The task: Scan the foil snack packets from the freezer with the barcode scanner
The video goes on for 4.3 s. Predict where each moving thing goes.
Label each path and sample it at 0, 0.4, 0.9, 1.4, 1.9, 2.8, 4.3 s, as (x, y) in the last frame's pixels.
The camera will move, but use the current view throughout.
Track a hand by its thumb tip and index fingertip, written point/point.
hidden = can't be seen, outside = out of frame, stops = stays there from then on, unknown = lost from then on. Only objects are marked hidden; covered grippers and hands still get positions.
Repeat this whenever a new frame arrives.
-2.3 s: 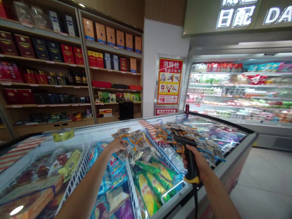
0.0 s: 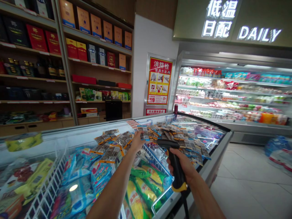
black and yellow barcode scanner: (176, 165) (176, 165) (176, 163) (195, 162) (197, 163) (180, 164) (208, 171)
orange-edged foil snack packet: (144, 134) (145, 133) (144, 134) (155, 125) (163, 126) hidden hidden
orange-edged foil snack packet: hidden hidden hidden hidden hidden (124, 139) (181, 131)
left hand: (143, 141)/(144, 133) (143, 141)/(145, 133) (143, 142)/(147, 134) (155, 130)/(155, 122) (163, 126)/(162, 123) (125, 141)/(124, 134) (177, 129)/(177, 125)
right hand: (170, 148)/(167, 153) (171, 149)/(168, 154) (170, 146)/(167, 152) (191, 147)/(188, 152) (193, 148)/(192, 156) (175, 148)/(173, 154) (201, 155)/(200, 161)

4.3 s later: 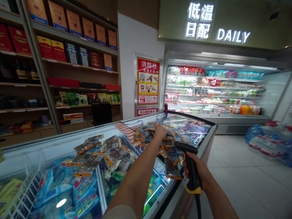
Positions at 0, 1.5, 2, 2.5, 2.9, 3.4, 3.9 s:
black and yellow barcode scanner: (191, 168) (173, 173) (160, 178) (156, 178) (161, 172) (176, 168) (172, 169)
orange-edged foil snack packet: hidden (131, 140) (130, 139) (131, 139) (132, 138) (146, 152) (147, 147)
left hand: (164, 128)/(164, 125) (129, 138)/(128, 137) (128, 136)/(127, 135) (127, 138)/(126, 134) (133, 145)/(132, 133) (149, 157)/(145, 147) (142, 148)/(144, 144)
right hand: (185, 153)/(185, 159) (167, 156)/(164, 160) (154, 158)/(152, 165) (149, 159)/(147, 164) (155, 154)/(153, 159) (170, 152)/(167, 157) (167, 153)/(165, 158)

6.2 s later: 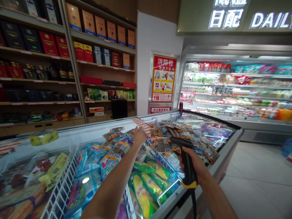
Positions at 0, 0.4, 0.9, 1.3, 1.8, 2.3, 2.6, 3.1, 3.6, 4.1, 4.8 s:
black and yellow barcode scanner: (187, 162) (183, 160) (177, 164) (175, 164) (174, 164) (176, 163) (178, 161) (179, 163) (181, 163) (183, 161) (182, 158)
orange-edged foil snack packet: hidden hidden hidden (142, 134) (143, 130) (145, 131) (147, 131) (148, 132) stops
left hand: (143, 134)/(142, 128) (138, 135)/(137, 134) unknown
right hand: (181, 148)/(181, 154) (178, 146)/(177, 151) (172, 148)/(171, 155) (170, 148)/(168, 155) (168, 148)/(167, 155) (170, 147)/(168, 153) (172, 145)/(169, 150) (173, 146)/(170, 152) (174, 145)/(171, 151) (174, 143)/(172, 150) (174, 142)/(172, 148)

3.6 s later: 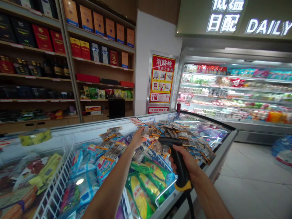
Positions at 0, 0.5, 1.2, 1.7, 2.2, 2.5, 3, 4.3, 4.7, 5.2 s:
black and yellow barcode scanner: (179, 164) (181, 162) (181, 159) (200, 159) (189, 163) (179, 162) (158, 150) (171, 152) (173, 153) (172, 156)
orange-edged foil snack packet: (146, 133) (147, 133) (147, 133) (163, 142) hidden hidden hidden hidden hidden hidden
orange-edged foil snack packet: hidden hidden hidden hidden (119, 147) (122, 148) (137, 129) hidden hidden hidden
left hand: (146, 139)/(145, 127) (147, 140)/(147, 129) (147, 140)/(146, 128) (168, 148)/(162, 135) (120, 144)/(118, 141) (121, 152)/(119, 152) (135, 128)/(135, 126) unknown
right hand: (172, 145)/(169, 151) (172, 144)/(170, 151) (173, 142)/(171, 149) (195, 144)/(194, 150) (184, 148)/(184, 155) (174, 147)/(173, 153) (155, 139)/(154, 145) (169, 141)/(166, 144) (171, 142)/(169, 146) (171, 145)/(169, 148)

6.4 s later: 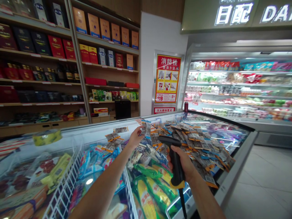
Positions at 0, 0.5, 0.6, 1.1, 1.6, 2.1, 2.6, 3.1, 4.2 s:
black and yellow barcode scanner: (175, 161) (183, 158) (184, 158) (187, 159) (186, 159) (182, 160) (175, 165) (193, 161) (185, 161)
orange-edged foil snack packet: (146, 130) (155, 136) (156, 138) hidden hidden hidden hidden hidden hidden
orange-edged foil snack packet: (114, 144) (114, 144) (114, 144) (114, 143) (132, 138) (148, 133) (148, 130) hidden hidden
left hand: (144, 137)/(144, 127) (155, 141)/(156, 133) (156, 142)/(156, 135) (116, 145)/(114, 143) unknown
right hand: (171, 146)/(168, 151) (181, 145)/(178, 149) (183, 146)/(180, 150) (185, 148)/(183, 152) (183, 148)/(182, 152) (180, 148)/(177, 151) (170, 148)/(168, 154) (187, 146)/(186, 150) (181, 147)/(178, 151)

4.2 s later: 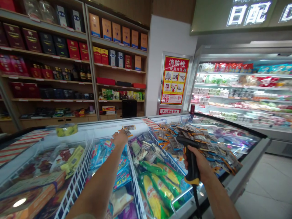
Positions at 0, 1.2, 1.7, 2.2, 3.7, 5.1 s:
black and yellow barcode scanner: (191, 159) (169, 149) (169, 148) (193, 148) (184, 151) (187, 155)
orange-edged foil snack packet: (120, 134) (141, 130) (151, 129) (162, 128) hidden hidden
orange-edged foil snack packet: (129, 128) (129, 128) (129, 128) (129, 128) (136, 134) (157, 127)
left hand: (125, 134)/(124, 132) (142, 135)/(141, 128) unknown
right hand: (187, 146)/(185, 150) (164, 138)/(164, 143) (163, 135)/(162, 141) (189, 136)/(188, 141) (179, 139)/(178, 145) (180, 140)/(179, 146)

